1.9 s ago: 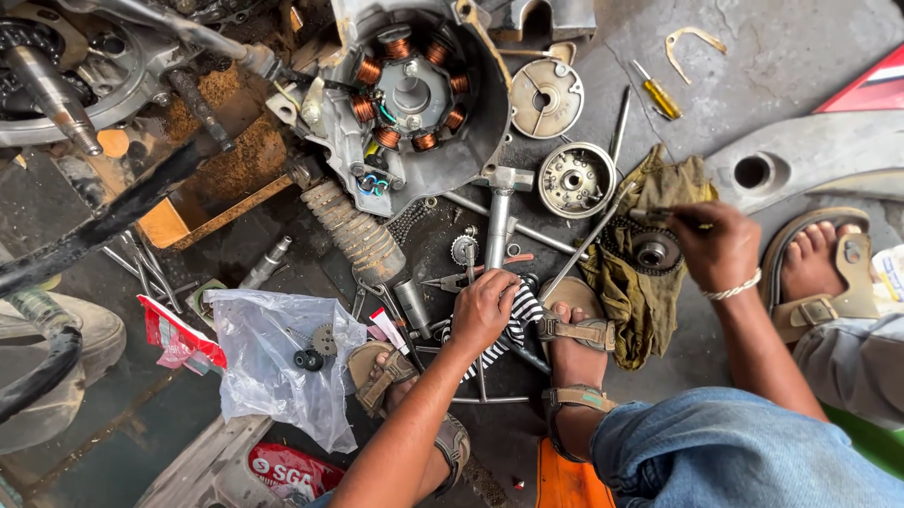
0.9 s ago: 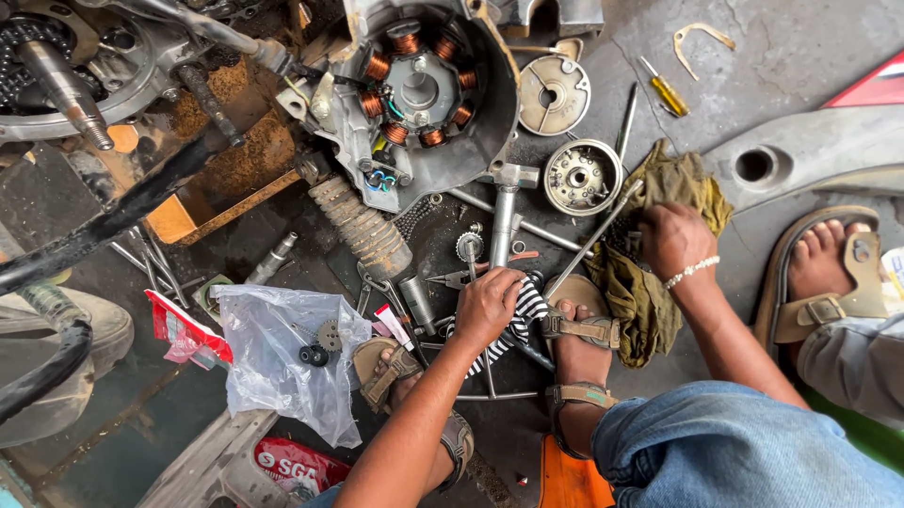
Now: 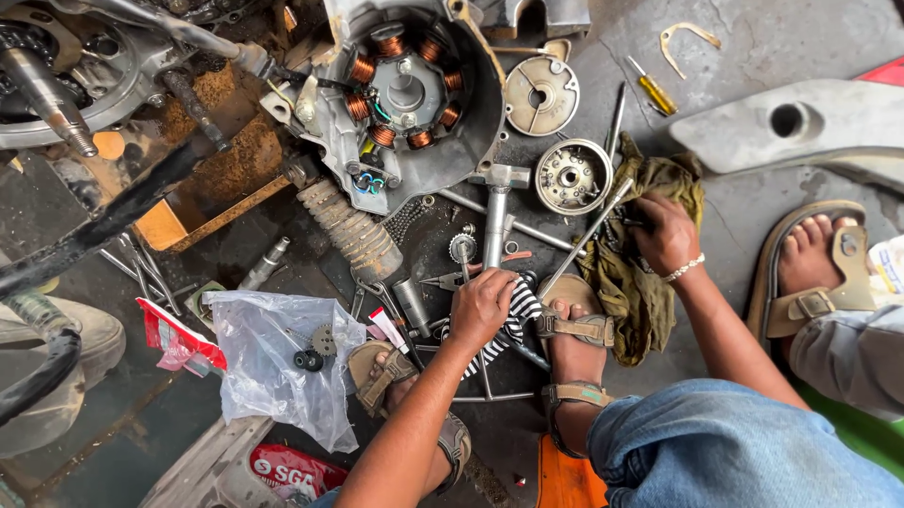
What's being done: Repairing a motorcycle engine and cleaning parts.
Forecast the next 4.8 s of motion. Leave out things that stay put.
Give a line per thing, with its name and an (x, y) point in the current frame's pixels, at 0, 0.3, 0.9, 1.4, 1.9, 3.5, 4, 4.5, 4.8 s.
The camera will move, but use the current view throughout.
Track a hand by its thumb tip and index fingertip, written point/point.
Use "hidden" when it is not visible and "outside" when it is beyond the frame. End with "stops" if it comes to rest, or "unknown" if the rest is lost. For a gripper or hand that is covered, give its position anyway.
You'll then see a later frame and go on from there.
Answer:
black and white striped cloth: (517, 313) (517, 313) (517, 313) (517, 313) (453, 327) (389, 445) (389, 445) (456, 304) (461, 291)
small metal pin: hidden hidden hidden hidden hidden (245, 229) (74, 404) (176, 258) (213, 236)
metal sprocket gear: (640, 250) (643, 253) (639, 249) (610, 252) stops
olive green rag: (638, 275) (608, 261) stops
left hand: (512, 282)/(514, 277) (511, 283)/(513, 277) (414, 402)/(419, 392) (305, 418)/(304, 400) (315, 378)/(324, 369) (245, 228)/(253, 221) outside/(69, 362) (165, 282)/(178, 227) (198, 252)/(217, 212)
right hand: (635, 229)/(637, 200) (642, 214)/(648, 195) (659, 254)/(658, 237) (517, 308)/(506, 285) (495, 310)/(496, 304) (452, 168)/(432, 123) outside/(242, 447) (451, 297)/(459, 270) (439, 306)/(440, 294)

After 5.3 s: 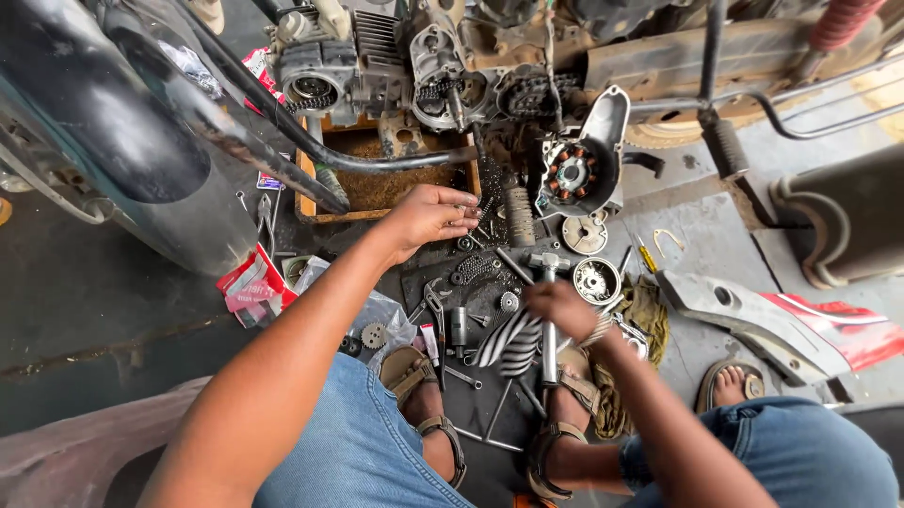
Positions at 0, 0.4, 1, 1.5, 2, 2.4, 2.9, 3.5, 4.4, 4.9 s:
black and white striped cloth: (511, 339) (587, 210) (534, 259) (486, 271) (484, 258) (494, 303) (505, 285) (489, 282) (469, 302) (487, 293)
small metal pin: (472, 213) (463, 208) (447, 198) hidden hidden hidden hidden hidden hidden hidden
left hand: (462, 213)/(477, 204) (506, 229)/(518, 209) (458, 203)/(460, 179) (500, 260)/(487, 272) (502, 294)/(487, 284) (470, 280)/(497, 252) (484, 269)/(480, 271) (460, 260)/(458, 243) (446, 275)/(440, 263) (407, 233)/(402, 202)
right hand: (532, 306)/(527, 303) (596, 247)/(571, 231) (550, 266)/(547, 266) (509, 259)/(488, 252) (497, 267)/(481, 264) (504, 252)/(481, 244) (534, 238)/(502, 238) (513, 256)/(506, 243) (478, 264)/(464, 259) (494, 269)/(486, 265)

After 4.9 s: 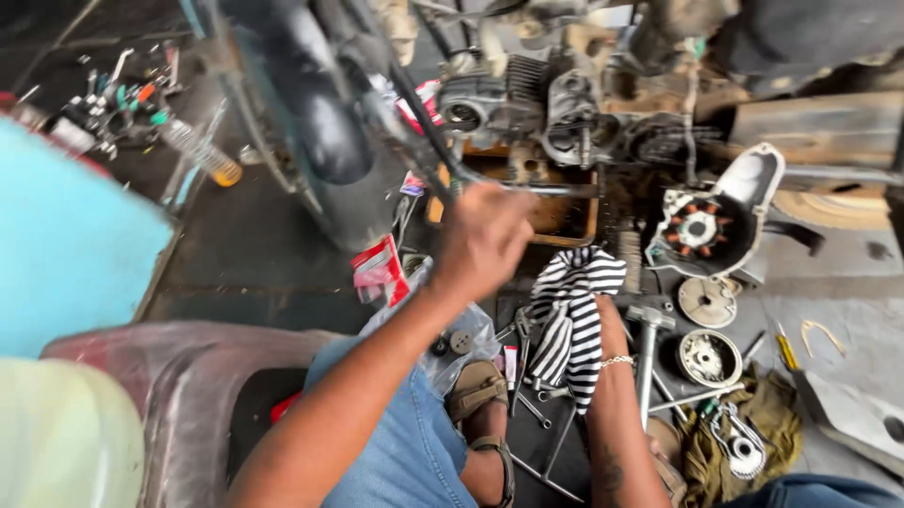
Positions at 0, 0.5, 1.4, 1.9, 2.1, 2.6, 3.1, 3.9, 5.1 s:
black and white striped cloth: (572, 313) (569, 319) (560, 313) (555, 314) (554, 311) (544, 313) (545, 321) (534, 315) (545, 315)
left hand: (523, 226)/(525, 198) (569, 292)/(568, 275) (549, 284)/(555, 267) (541, 274)/(543, 253) (545, 268)/(543, 237) (526, 246)/(511, 260) (542, 280)/(526, 265) (533, 268)/(516, 261) (532, 300)/(531, 285)
right hand: (584, 292)/(577, 287) (586, 277)/(577, 275) (577, 289)/(568, 282) (587, 291)/(572, 284) (596, 289)/(569, 282) (583, 290)/(560, 283) (574, 293)/(555, 286) (551, 289)/(533, 288) (567, 284)/(538, 280)

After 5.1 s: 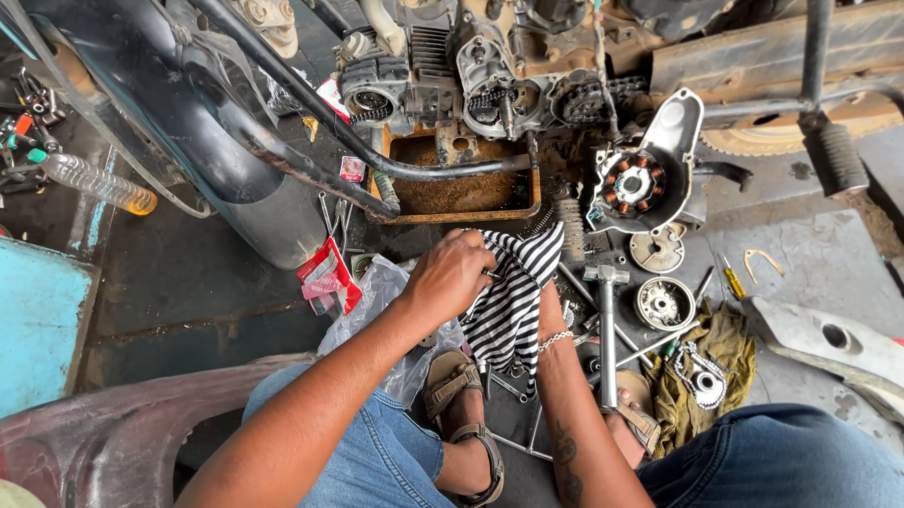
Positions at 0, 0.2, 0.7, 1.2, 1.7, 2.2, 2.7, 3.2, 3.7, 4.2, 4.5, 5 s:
black and white striped cloth: (511, 294) (513, 287) (511, 284) (511, 283) (505, 291) (506, 303) (514, 310) (505, 300) (505, 288) (523, 288) (523, 377) (528, 429)
small metal pin: hidden (492, 254) (480, 246) (487, 248) (484, 259) (479, 255) (473, 252) (467, 248) (474, 251) (479, 254) (482, 256) hidden
left hand: (490, 283)/(487, 268) (494, 261)/(489, 248) (480, 251)/(479, 243) (482, 258)/(484, 245) (477, 267)/(481, 255) (476, 276)/(473, 269) (478, 286)/(480, 278) (462, 256)/(470, 240) (458, 225)/(465, 233) (506, 261)/(501, 257) (484, 235)/(489, 241) (487, 231)/(499, 228)
right hand: (529, 259)/(500, 259) (527, 258)/(513, 255) (511, 269)/(514, 251) (502, 276)/(507, 260) (501, 284)/(499, 264) (502, 295)/(502, 273) (514, 290)/(509, 277) (501, 253)/(486, 251) (537, 246)/(509, 238) (532, 248)/(504, 242) (527, 337)/(527, 336) (316, 242)/(345, 188)

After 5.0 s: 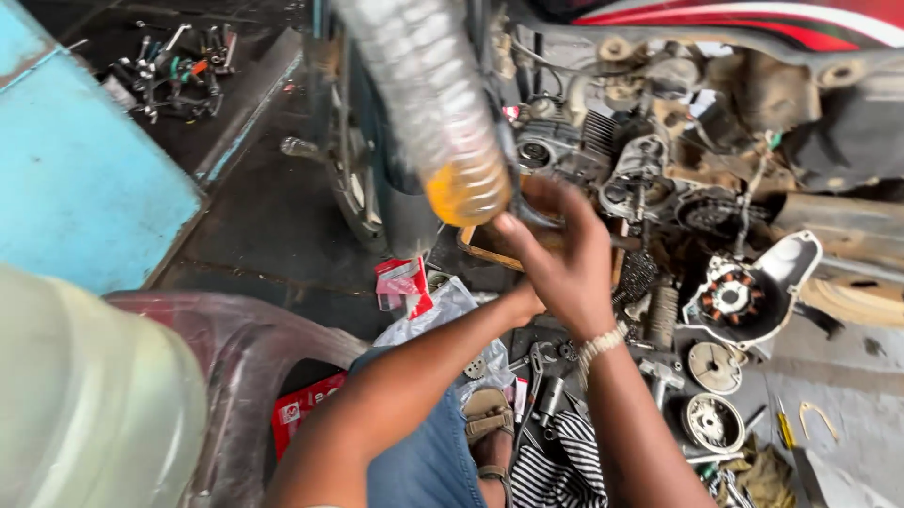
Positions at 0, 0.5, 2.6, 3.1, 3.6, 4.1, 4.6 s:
plastic bottle with orange liquid: (424, 99) (445, 108) hidden hidden hidden hidden hidden
small metal pin: hidden hidden (639, 312) (636, 302) (668, 298) (661, 297) (658, 305)
left hand: (585, 274)/(592, 275) (572, 270)/(577, 284) (649, 291)/(650, 297) (646, 290)/(646, 300) (648, 293)/(656, 300) (651, 284)/(664, 298) (643, 299)/(651, 295)
right hand: (504, 226)/(535, 193) (443, 163)/(497, 77) (788, 337)/(799, 317) (634, 324)/(649, 312) (707, 304)/(691, 295) (683, 316)/(677, 297) (676, 323)/(673, 308)

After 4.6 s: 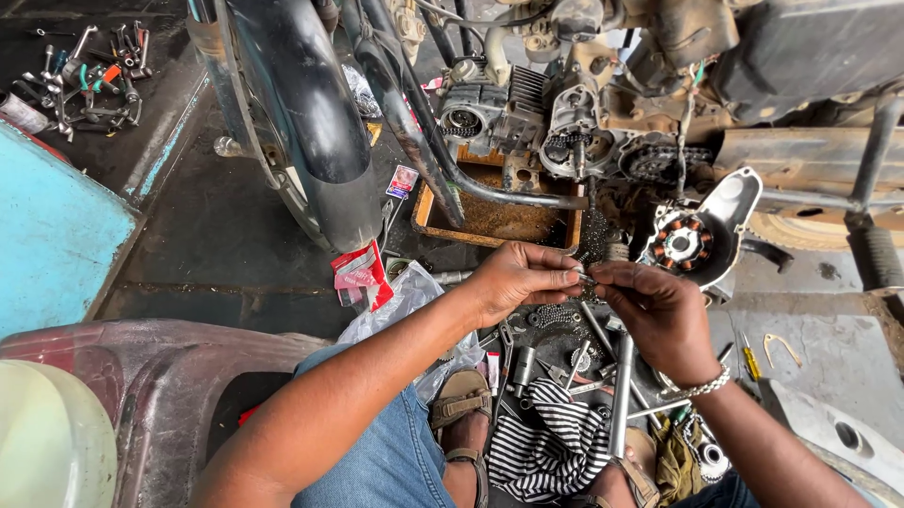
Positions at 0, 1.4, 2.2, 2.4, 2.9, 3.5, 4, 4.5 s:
left hand: (570, 273)/(579, 268) (582, 302)/(579, 287) (548, 303)/(551, 272) (537, 292)/(537, 261) (508, 266)/(510, 224) (526, 270)/(526, 225) (551, 278)/(551, 247) (545, 293)/(551, 263)
right hand: (601, 292)/(598, 278) (601, 291)/(585, 284) (554, 320)/(549, 314) (510, 355)/(510, 348) (449, 320)/(450, 313) (465, 321)/(465, 310) (582, 378)/(583, 387) (582, 382)/(591, 382)

